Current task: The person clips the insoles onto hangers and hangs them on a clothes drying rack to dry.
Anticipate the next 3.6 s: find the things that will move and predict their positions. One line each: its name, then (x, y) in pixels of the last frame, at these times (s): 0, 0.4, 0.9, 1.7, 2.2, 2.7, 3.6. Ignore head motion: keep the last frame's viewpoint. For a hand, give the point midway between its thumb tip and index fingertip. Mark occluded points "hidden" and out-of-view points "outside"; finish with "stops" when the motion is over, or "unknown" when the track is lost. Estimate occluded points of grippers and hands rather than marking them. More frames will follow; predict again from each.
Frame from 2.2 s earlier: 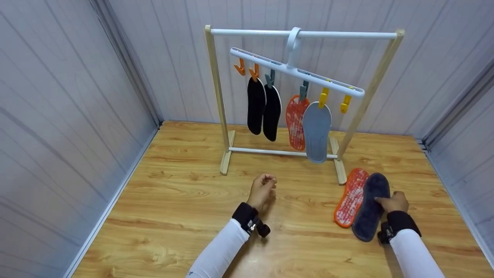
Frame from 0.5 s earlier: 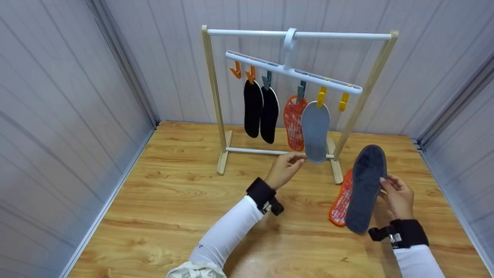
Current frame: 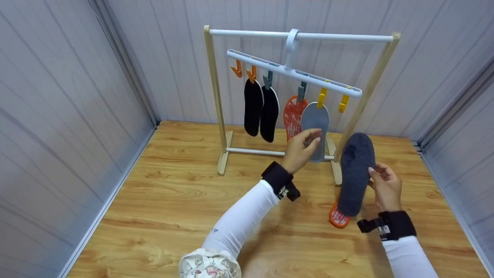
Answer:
dark gray insole: (355, 174) (347, 167) (348, 165) (329, 173) (329, 172) (329, 169) (322, 167)
left hand: (317, 133) (327, 115) (335, 103) (338, 98) (345, 98) (346, 101) (342, 103)
right hand: (367, 165) (359, 158) (357, 159) (350, 167) (350, 167) (350, 164) (347, 162)

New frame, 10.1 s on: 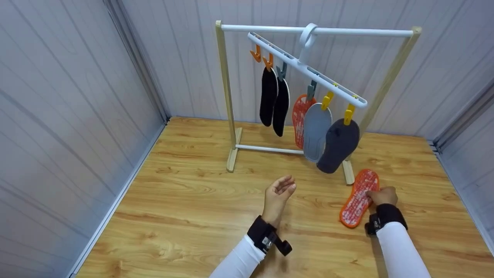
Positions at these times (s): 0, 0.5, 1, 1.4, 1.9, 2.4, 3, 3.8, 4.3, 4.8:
orange patterned insole: (360, 198) (361, 199) (363, 199) (358, 199) (354, 193) (358, 193) (342, 196) (329, 203) (328, 201) (324, 200)
left hand: (291, 179) (287, 183) (286, 184) (282, 182) (273, 178) (265, 170) (253, 142) (253, 102) (248, 78) (245, 70)
right hand: (369, 193) (371, 192) (375, 193) (371, 189) (368, 187) (372, 191) (355, 194) (341, 198) (339, 198) (335, 195)

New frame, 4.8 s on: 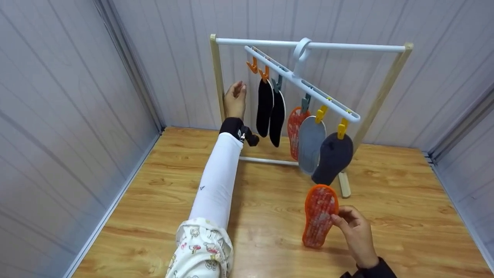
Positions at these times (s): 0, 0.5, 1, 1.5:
left hand: (240, 82) (240, 74) (241, 65) (245, 63)

